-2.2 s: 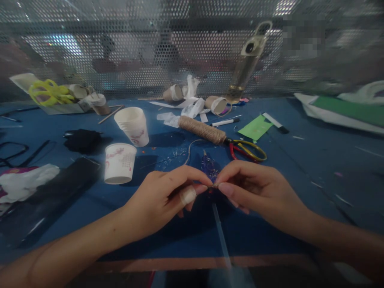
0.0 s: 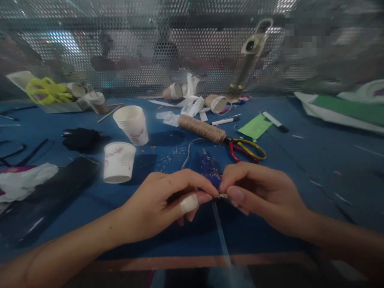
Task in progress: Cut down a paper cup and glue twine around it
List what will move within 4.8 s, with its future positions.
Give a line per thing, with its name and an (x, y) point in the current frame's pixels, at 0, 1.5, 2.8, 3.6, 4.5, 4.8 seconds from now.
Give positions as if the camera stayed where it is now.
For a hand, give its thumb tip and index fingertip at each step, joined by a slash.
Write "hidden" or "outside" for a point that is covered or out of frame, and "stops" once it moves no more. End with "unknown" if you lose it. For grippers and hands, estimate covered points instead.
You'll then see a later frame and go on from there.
thin twine-wrapped stick: (220, 196) (218, 195) (216, 193) (216, 193) (214, 188) (212, 187)
left hand: (205, 195)/(217, 197) (200, 193)/(214, 194) (205, 193)/(212, 194) (207, 193)/(213, 194) (211, 193)/(211, 190) (210, 192)/(209, 191)
right hand: (225, 188)/(221, 194) (217, 192)/(219, 204) (220, 189)/(216, 195) (226, 190)/(217, 197) (221, 185)/(219, 197) (220, 184)/(221, 195)

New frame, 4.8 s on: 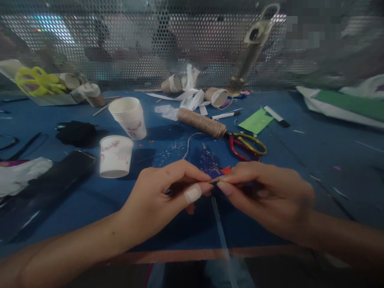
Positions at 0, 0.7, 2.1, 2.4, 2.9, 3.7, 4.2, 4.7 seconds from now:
thin twine-wrapped stick: (214, 181) (215, 183) (217, 195) (215, 191) (218, 194) (220, 207) (217, 194) (216, 190)
left hand: (211, 186)/(210, 186) (206, 189)/(210, 192) (208, 197)/(211, 201) (198, 209)/(210, 201) (207, 192)/(209, 201) (206, 205)/(210, 217) (199, 194)/(209, 202) (211, 193)/(210, 203)
right hand: (222, 178)/(223, 190) (220, 180)/(221, 190) (216, 193)/(222, 196) (217, 189)/(223, 196) (226, 191)/(222, 205) (229, 200)/(230, 218) (223, 193)/(229, 198) (219, 189)/(219, 191)

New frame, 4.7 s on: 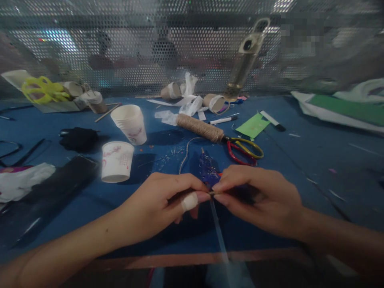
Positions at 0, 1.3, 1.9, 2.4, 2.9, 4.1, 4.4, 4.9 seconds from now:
thin twine-wrapped stick: (212, 193) (214, 197) (211, 198) (209, 192) (198, 173) (183, 157) stops
blue hot glue gun: (209, 173) (209, 173) (209, 173) (209, 173) (215, 183) (268, 179) (266, 186) (262, 194)
left hand: (207, 196)/(206, 205) (206, 198)/(206, 216) (206, 197)/(208, 215) (202, 196)/(199, 200) (191, 172)/(193, 187) (168, 162)/(175, 166) stops
right hand: (215, 192)/(214, 194) (211, 201)/(210, 194) (214, 198)/(210, 199) (213, 192)/(212, 195) (233, 190)/(224, 180) (237, 177)/(248, 181) (241, 178)/(254, 185) (244, 179)/(254, 187)

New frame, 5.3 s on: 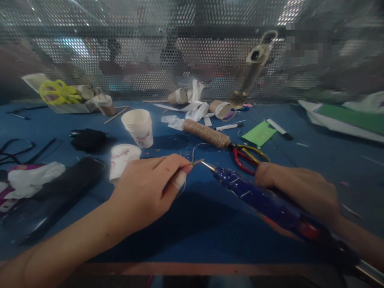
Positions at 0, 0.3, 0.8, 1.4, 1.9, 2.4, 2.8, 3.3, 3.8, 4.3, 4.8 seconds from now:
thin twine-wrapped stick: (194, 163) (194, 163) (191, 164) (200, 174) (218, 196) (222, 198) (220, 199) (220, 199) (219, 197) stops
blue hot glue gun: (271, 206) (269, 206) (255, 201) (223, 183) (219, 177) stops
left hand: (182, 169)/(187, 168) (185, 168)/(187, 168) (182, 170)/(184, 169) (187, 177)/(192, 181) (212, 196)/(212, 210) (214, 199)/(214, 213) (208, 203)/(212, 209) (210, 200)/(210, 203) (210, 199)/(207, 201) (208, 197)/(210, 198) (213, 196)/(209, 194)
right hand: (255, 186)/(266, 197) (256, 185)/(265, 196) (250, 188)/(251, 193) (228, 189)/(226, 177) (222, 195)/(223, 182) (225, 197)/(225, 195) (227, 197)/(224, 200) (227, 194)/(225, 198) (227, 194)/(224, 199) (227, 198)/(228, 203) (229, 195)/(229, 202)

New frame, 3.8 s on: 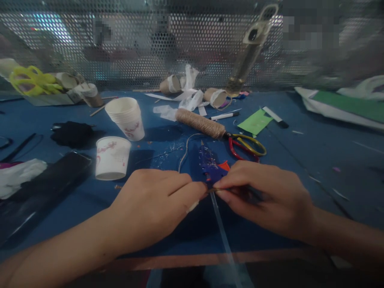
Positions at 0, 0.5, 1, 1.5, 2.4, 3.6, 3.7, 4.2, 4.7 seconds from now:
thin twine-wrapped stick: (211, 190) (210, 190) (210, 187) (208, 191) (212, 190) (207, 179) (205, 180) (206, 187) (205, 186)
left hand: (200, 192)/(198, 194) (199, 190)/(202, 190) (204, 188)/(201, 187) (196, 187)/(199, 191) (207, 190)/(200, 191) (188, 180)/(194, 180) (188, 180)/(193, 180) (195, 187)/(191, 187) (194, 187)/(191, 185)
right hand: (220, 186)/(216, 191) (219, 189)/(220, 195) (222, 187)/(221, 194) (217, 190)/(215, 194) (224, 191)/(219, 197) (221, 178)/(223, 182) (218, 178)/(221, 182) (222, 189)/(221, 193) (223, 190)/(219, 193)

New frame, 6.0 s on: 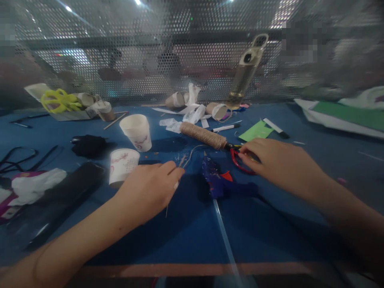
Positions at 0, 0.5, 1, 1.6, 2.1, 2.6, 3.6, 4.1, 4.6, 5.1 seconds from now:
thin twine-wrapped stick: (181, 164) (196, 177) (169, 157) (177, 162) (175, 148) (175, 147) (165, 145) (160, 143) (151, 125) (109, 104)
red and yellow handled scissors: (238, 153) (239, 149) (240, 146) (223, 164) (221, 170) (219, 172) (216, 175) stops
left hand: (169, 179)/(177, 176) (185, 193)/(194, 188) (170, 174)/(167, 172) (176, 179)/(171, 173) (172, 172)/(170, 155) (170, 165)/(170, 150) unknown

